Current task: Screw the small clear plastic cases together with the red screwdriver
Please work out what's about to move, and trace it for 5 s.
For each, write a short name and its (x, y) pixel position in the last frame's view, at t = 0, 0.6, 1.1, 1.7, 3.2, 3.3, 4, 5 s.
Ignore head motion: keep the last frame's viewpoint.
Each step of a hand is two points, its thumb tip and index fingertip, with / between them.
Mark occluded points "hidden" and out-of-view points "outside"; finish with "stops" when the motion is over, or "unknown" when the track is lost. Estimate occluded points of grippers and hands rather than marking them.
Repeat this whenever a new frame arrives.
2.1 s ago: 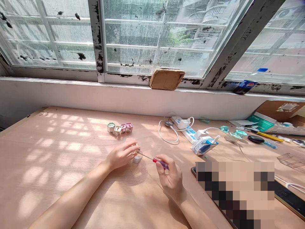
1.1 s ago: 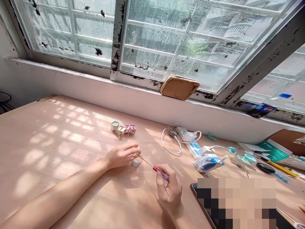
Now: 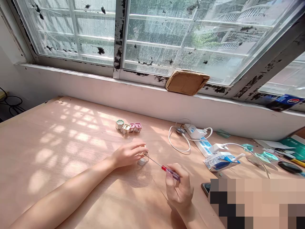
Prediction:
red and purple screwdriver: (164, 168) (163, 166) (162, 166) (165, 164) (167, 161) stops
left hand: (142, 154)/(147, 151) (141, 153)/(147, 149) (141, 152)/(145, 147) (140, 151)/(144, 145) (141, 152)/(147, 149) stops
right hand: (168, 171)/(167, 166) (167, 170)/(165, 164) (166, 168)/(164, 165) (170, 165)/(167, 165) (174, 159)/(171, 162) stops

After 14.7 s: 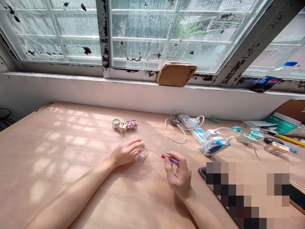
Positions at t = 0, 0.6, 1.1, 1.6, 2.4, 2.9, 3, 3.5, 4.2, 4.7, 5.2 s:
red and purple screwdriver: (163, 156) (164, 157) (163, 156) (166, 156) (159, 160) (159, 158) (160, 157) (159, 156) (157, 158) (156, 163) (156, 163)
small cream plastic case lid: (142, 148) (142, 147) (142, 147) (141, 148) (138, 145) stops
right hand: (167, 158)/(166, 153) (168, 158)/(166, 154) (167, 157)/(166, 153) (171, 156)/(170, 152) (163, 158)/(162, 154) (162, 154)/(161, 153) (162, 153)/(161, 153) (161, 153)/(161, 153) (159, 154)/(158, 157) (159, 163)/(157, 166) (157, 162)/(157, 166)

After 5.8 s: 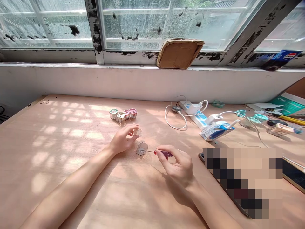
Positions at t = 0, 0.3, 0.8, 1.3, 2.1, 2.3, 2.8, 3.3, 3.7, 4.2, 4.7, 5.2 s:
red and purple screwdriver: (156, 152) (158, 148) (168, 141) (155, 142) (151, 137) (151, 138) (151, 138) (152, 139) (151, 138) (152, 138) (150, 137) (148, 136)
left hand: (138, 136)/(140, 129) (138, 136)/(139, 129) (138, 136)/(139, 129) (139, 138)/(141, 131) (139, 137)/(141, 130) (139, 137)/(141, 131) (140, 139)/(142, 136) (140, 138)/(141, 133) (141, 138)/(141, 136) (141, 138)/(142, 133) (141, 139)/(142, 133) (142, 141)/(142, 134)
right hand: (158, 150)/(156, 151) (160, 146)/(159, 145) (170, 138)/(169, 138) (157, 141)/(156, 138) (144, 137)/(142, 133) (144, 137)/(143, 134) (146, 139)/(145, 136) (145, 138)/(146, 135) (143, 137)/(143, 134) (143, 138)/(143, 135) (144, 138)/(140, 136) (145, 137)/(142, 138)

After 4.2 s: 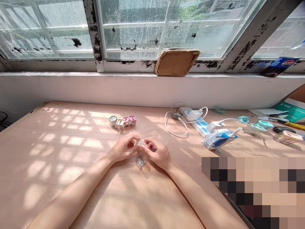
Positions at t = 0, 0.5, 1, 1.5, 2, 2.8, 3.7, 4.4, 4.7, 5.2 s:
red and purple screwdriver: (151, 146) (149, 145) (147, 144) (144, 143) (150, 147) stops
clear hexagonal plastic case: (141, 161) (141, 161) (141, 161) (141, 161) (141, 161) (141, 161) (135, 150) (126, 140) (127, 137) (132, 140)
small cream plastic case lid: (138, 143) (138, 143) (137, 145) (134, 137) (135, 138) (143, 158) (138, 146) (130, 135) (131, 134) (137, 138)
left hand: (140, 147)/(141, 141) (140, 148)/(141, 141) (141, 150)/(141, 142) (136, 140)/(135, 133) (136, 141)/(135, 134) (145, 167)/(148, 153) (140, 153)/(139, 147) (131, 140)/(131, 137) (129, 139)/(133, 136) (135, 145)/(139, 135)
right hand: (142, 146)/(142, 142) (143, 147)/(139, 144) (144, 146)/(141, 146) (147, 144)/(145, 146) (150, 149)/(142, 148) (153, 142)/(148, 141) stops

